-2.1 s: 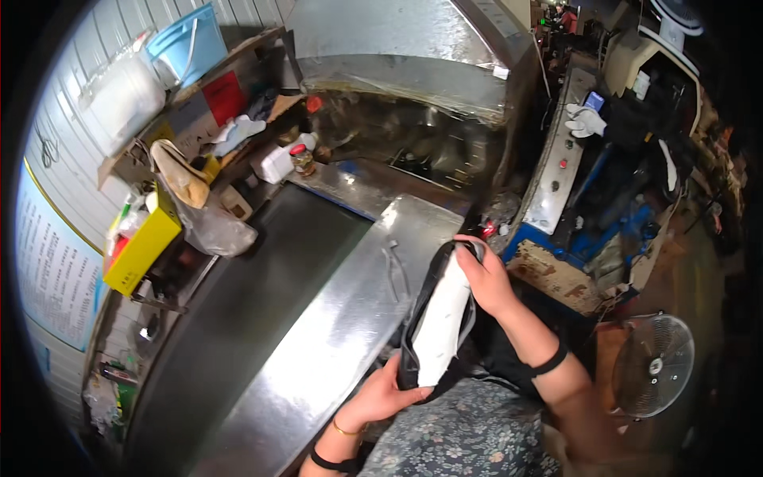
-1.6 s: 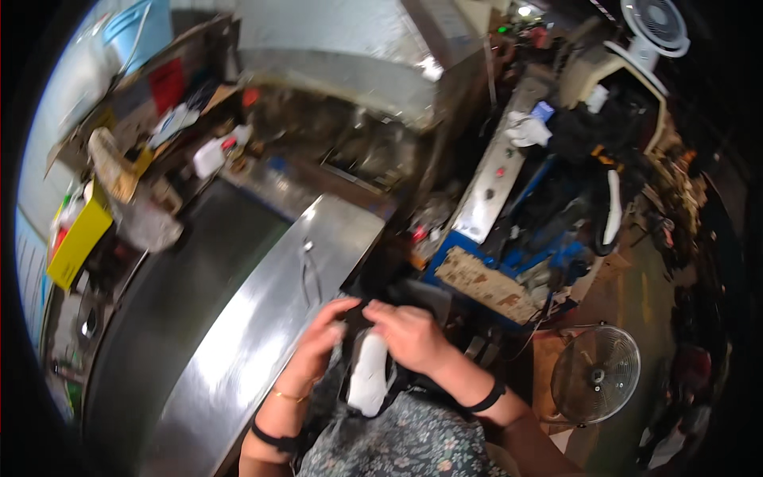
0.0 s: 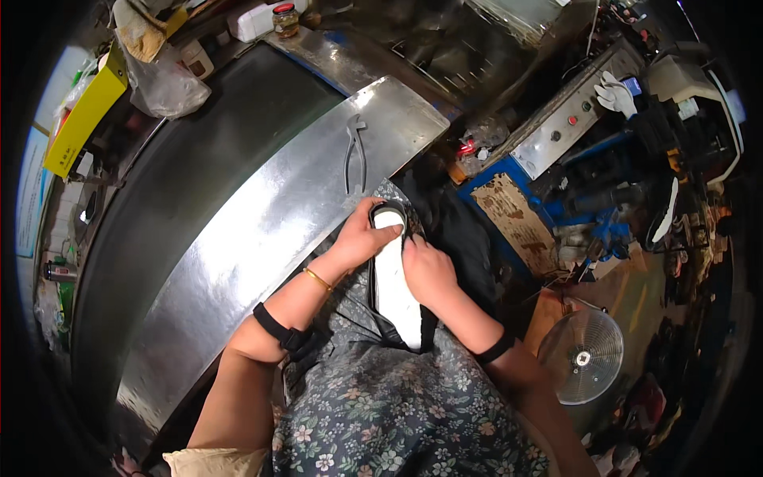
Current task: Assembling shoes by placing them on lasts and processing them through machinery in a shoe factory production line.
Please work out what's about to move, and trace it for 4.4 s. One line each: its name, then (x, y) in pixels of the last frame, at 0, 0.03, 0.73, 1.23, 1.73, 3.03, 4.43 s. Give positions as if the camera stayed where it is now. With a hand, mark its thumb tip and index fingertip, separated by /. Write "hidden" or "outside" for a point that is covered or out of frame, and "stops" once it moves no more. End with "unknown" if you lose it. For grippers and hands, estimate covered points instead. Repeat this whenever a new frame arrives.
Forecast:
black leather shoe on a green last: (395, 281) (398, 282) (384, 258) (374, 241) (287, 199) (293, 201) (649, 180)
black leather shoe on a green last: (663, 213) (663, 213) (663, 213) (663, 213) (665, 202) (381, 214) (385, 47)
left hand: (401, 232)/(389, 208) (402, 233)/(390, 209) (363, 245)/(362, 252) (376, 276)/(360, 244) (308, 282)/(319, 255) (239, 266)/(224, 244) (358, 273)/(355, 246)
right hand: (405, 251)/(411, 252) (404, 252)/(409, 248) (393, 252)/(405, 227) (410, 243)/(405, 229) (643, 209)/(666, 206) (439, 224)/(415, 197) (623, 223)/(652, 199)

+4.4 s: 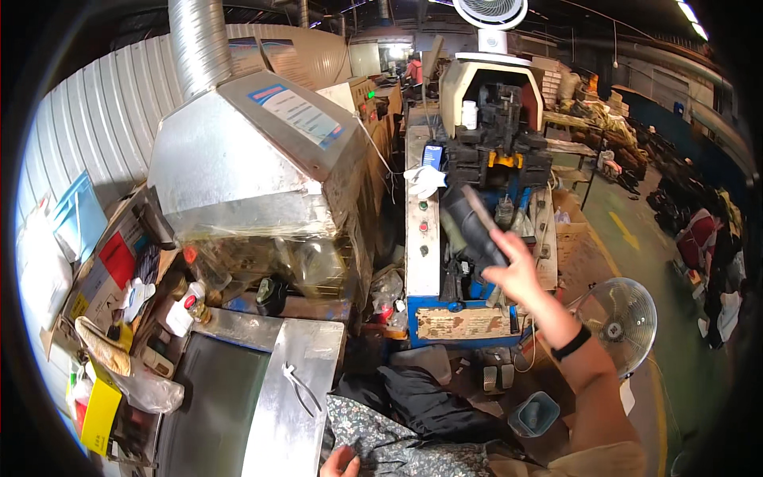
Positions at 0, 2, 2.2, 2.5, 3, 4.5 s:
black leather shoe on a green last: hidden hidden hidden hidden outside (371, 442)
left hand: (355, 460)/(342, 445) outside unknown

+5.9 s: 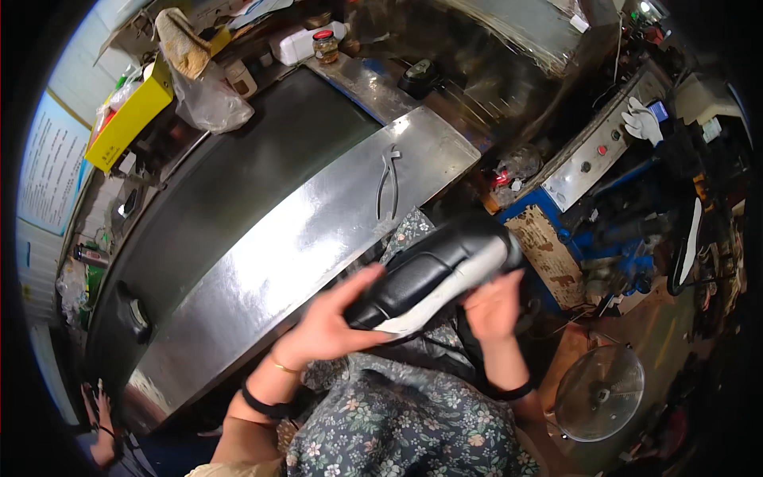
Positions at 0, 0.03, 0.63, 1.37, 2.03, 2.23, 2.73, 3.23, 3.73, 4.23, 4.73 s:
black leather shoe on a green last: (684, 244) (684, 244) (684, 244) (684, 244) (684, 244) (684, 244) (684, 244) (687, 236) (422, 258) (466, 301) (457, 100)
black leather shoe on a green last: (432, 277) (430, 285) (443, 302) (453, 309) (428, 298) (436, 294) (315, 236) (324, 237) (324, 233) (322, 226) (342, 307)
left hand: (384, 334)/(367, 258) (369, 336)/(355, 254) (417, 261)/(436, 264) (403, 246)/(423, 250) (405, 249)/(424, 258) (412, 247)/(427, 254) (257, 176)/(286, 181) (364, 229)/(351, 204) (404, 189)/(440, 203) (330, 260)/(321, 211) (324, 313)/(335, 307)
right hand: (512, 266)/(482, 242) (542, 262)/(496, 237) (463, 304)/(465, 291) (432, 263)/(436, 263) (438, 254)/(434, 260) (432, 249)/(443, 260) (641, 234)/(650, 220) (662, 267)/(691, 258) (477, 322)/(495, 268) (536, 301)/(510, 279) (362, 222)/(353, 203)

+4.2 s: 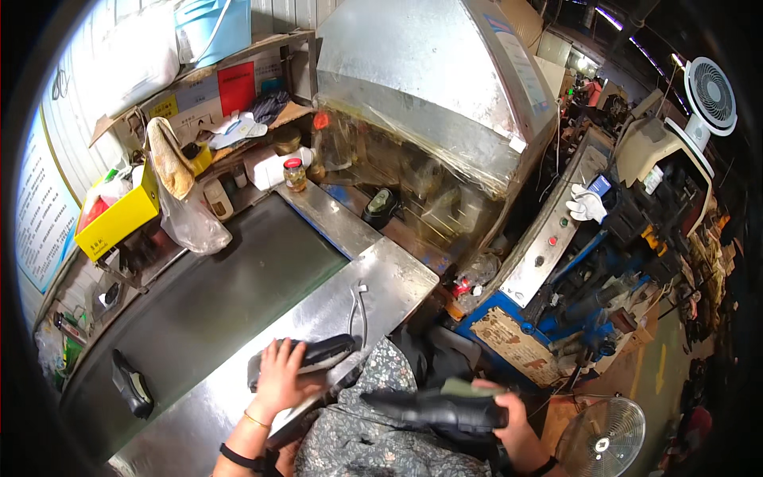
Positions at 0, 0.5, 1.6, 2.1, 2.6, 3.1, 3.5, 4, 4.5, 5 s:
black leather shoe on a green last: (439, 408) (413, 228) stops
black leather shoe on a green last: (304, 360) (329, 426) (650, 284) (649, 282) (643, 262) hidden hidden hidden hidden hidden
black leather shoe on a green last: (132, 384) (132, 384) (132, 384) (132, 384) (132, 384) (142, 374) (153, 335) (222, 363) (396, 442) (416, 416)
left hand: (313, 385)/(301, 345) (313, 430)/(321, 424) (367, 418)/(369, 417) (374, 423)/(374, 417) (356, 416)/(354, 406) (167, 403)/(151, 408) (167, 358)/(147, 345) (256, 392)/(251, 371) (387, 389)/(383, 363) (391, 380)/(384, 362)
right hand: (500, 397)/(475, 383) (338, 353)/(328, 336) (637, 297)/(653, 274) (621, 303)/(639, 280) (625, 279)/(639, 257) (577, 307)/(578, 293) (501, 414)/(508, 416) (404, 360)/(407, 331) (410, 411)/(409, 404) (395, 392)/(405, 394)

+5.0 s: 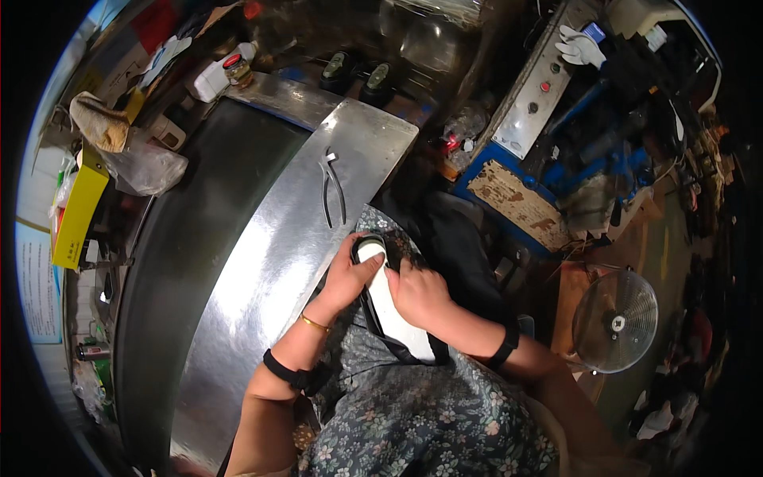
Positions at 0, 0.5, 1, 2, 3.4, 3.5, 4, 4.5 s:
black leather shoe on a green last: hidden (685, 157) (685, 157) (672, 145) (435, 126) (424, 93) (411, 90) (411, 90)
black leather shoe on a green last: (395, 304) (405, 298) (364, 292) (281, 268) (267, 244) (273, 245) (434, 214) (665, 138)
left hand: (382, 256)/(370, 237) (377, 245)/(383, 228) (347, 241)/(341, 253) (309, 330)/(295, 303) (274, 279)/(247, 261) (286, 260)/(250, 239) (381, 268)/(365, 220) (341, 296)/(335, 275)
right hand: (389, 270)/(403, 271) (403, 293)/(410, 267) (372, 284)/(395, 254) (641, 144)/(664, 132) (448, 122)/(451, 114) (416, 108)/(430, 100) (451, 243)/(451, 183) (656, 157)/(671, 133)

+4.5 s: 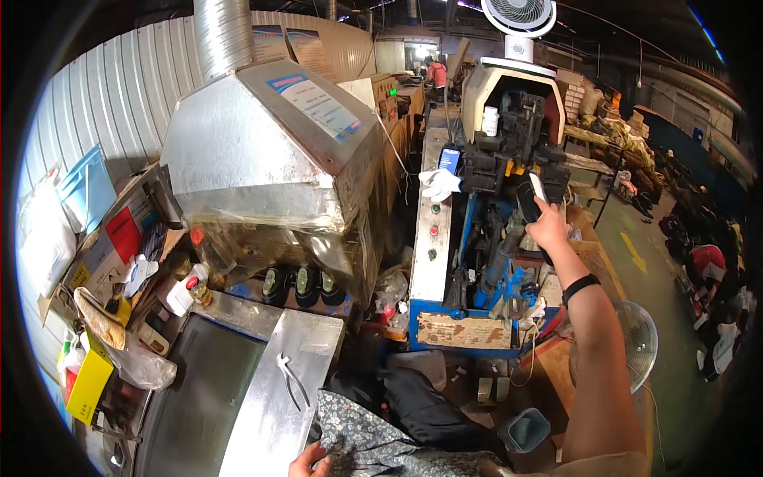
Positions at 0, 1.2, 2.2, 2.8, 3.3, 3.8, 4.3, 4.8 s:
black leather shoe on a green last: (533, 205) (522, 194) (530, 192) (530, 192) (526, 181) (525, 188) (521, 205) (520, 222)
left hand: (327, 458)/(318, 445) (358, 460)/(353, 451) (353, 441)/(352, 446) (350, 443)/(350, 442) (354, 439)/(351, 437) (356, 441)/(350, 436) (360, 442)/(354, 441) (375, 433)/(378, 428)
right hand: (534, 228)/(537, 195) (511, 211)/(518, 185) (399, 410)/(395, 393) (461, 268)/(460, 254) (523, 194)/(527, 176) (522, 204)/(527, 183) (512, 241)/(530, 206) (516, 269)/(534, 232)

